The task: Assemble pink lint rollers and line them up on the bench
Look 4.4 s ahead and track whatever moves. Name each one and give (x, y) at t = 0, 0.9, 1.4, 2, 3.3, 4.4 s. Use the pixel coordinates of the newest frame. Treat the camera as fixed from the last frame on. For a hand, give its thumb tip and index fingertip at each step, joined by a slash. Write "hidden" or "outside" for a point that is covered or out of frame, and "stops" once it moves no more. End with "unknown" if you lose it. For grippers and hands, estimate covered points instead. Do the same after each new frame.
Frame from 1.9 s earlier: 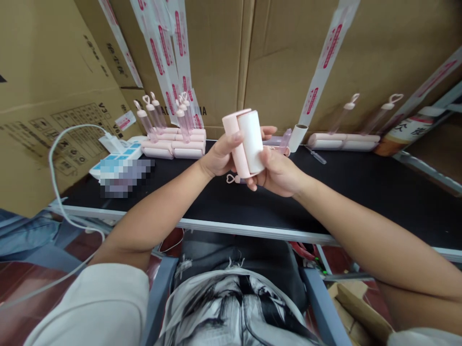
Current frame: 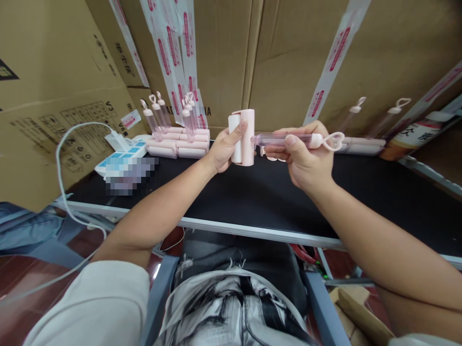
pink lint roller head with white roll: (243, 137) (244, 140) (275, 113) (279, 120) (255, 151) (226, 147)
translucent handle with pink heart loop: (296, 141) (291, 143) (325, 120) (331, 122) (298, 140) (231, 114)
translucent purple roller cover: hidden hidden (249, 142) (241, 140) (248, 151) (222, 148)
left hand: (249, 113)/(250, 134) (258, 119)/(252, 132) (245, 148)/(248, 137) (242, 140)/(241, 127) (256, 145)/(259, 136) (232, 139)/(226, 132)
right hand: (286, 137)/(297, 135) (281, 139)/(288, 139) (328, 108)/(332, 115) (325, 108)/(332, 116) (262, 149)/(268, 143) (259, 153)/(260, 139)

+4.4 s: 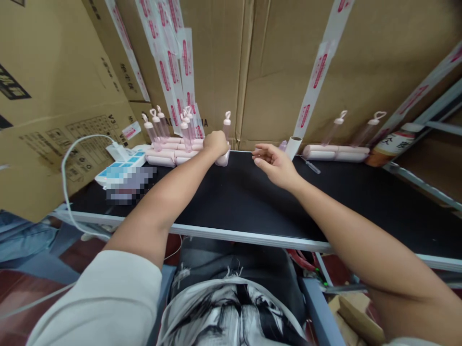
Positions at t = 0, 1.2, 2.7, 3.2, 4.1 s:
translucent handle with pink heart loop: (227, 126) (217, 125) stops
translucent purple handle tube: (282, 146) (290, 144) (257, 174) stops
pink heart loop cap: hidden (269, 163) (241, 174) stops
left hand: (228, 148)/(222, 142) (270, 159)/(266, 160) (248, 182)/(241, 180) stops
right hand: (253, 162)/(254, 149) (285, 143)/(288, 144) (254, 179)/(249, 175) stops

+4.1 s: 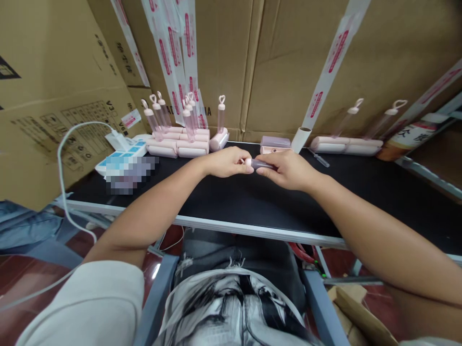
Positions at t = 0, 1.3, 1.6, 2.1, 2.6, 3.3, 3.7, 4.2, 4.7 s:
translucent purple handle tube: (262, 165) (264, 174) (262, 180) stops
pink heart loop cap: (247, 162) (243, 168) (242, 176) (238, 176) stops
white adhesive paper roll: (300, 139) (297, 141) (300, 138) (306, 121) (250, 136) (244, 143) (241, 148) (240, 149) (247, 154)
round pink end cap: hidden (281, 157) (281, 157) (281, 157) (281, 157) (279, 156) (269, 159) (266, 166) (259, 148)
left hand: (255, 173)/(243, 171) (252, 176)/(246, 174) (246, 183)/(244, 179) (256, 169)/(257, 151) (252, 143)/(242, 132) (254, 153)/(247, 140) (249, 155)/(241, 145) (249, 157)/(241, 148) (255, 163)/(249, 154)
right hand: (256, 170)/(252, 165) (295, 138)/(292, 139) (306, 139)/(304, 126) (315, 114)/(321, 120) (281, 149)/(277, 145) (278, 156)/(272, 150) (267, 157)/(257, 155) (264, 168)/(258, 164) (254, 150)/(265, 157)

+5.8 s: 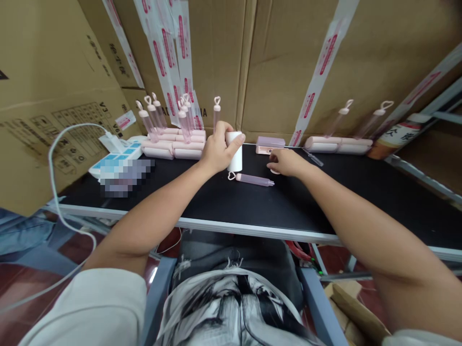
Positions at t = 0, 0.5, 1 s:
white adhesive paper roll: (235, 152) (238, 144) (242, 141)
round pink end cap: (235, 134) (224, 133) hidden
left hand: (242, 135)/(231, 134) (236, 129)/(228, 130) (236, 125)/(233, 134)
right hand: (268, 165)/(270, 161) (269, 167)/(269, 166) (260, 143)/(271, 158)

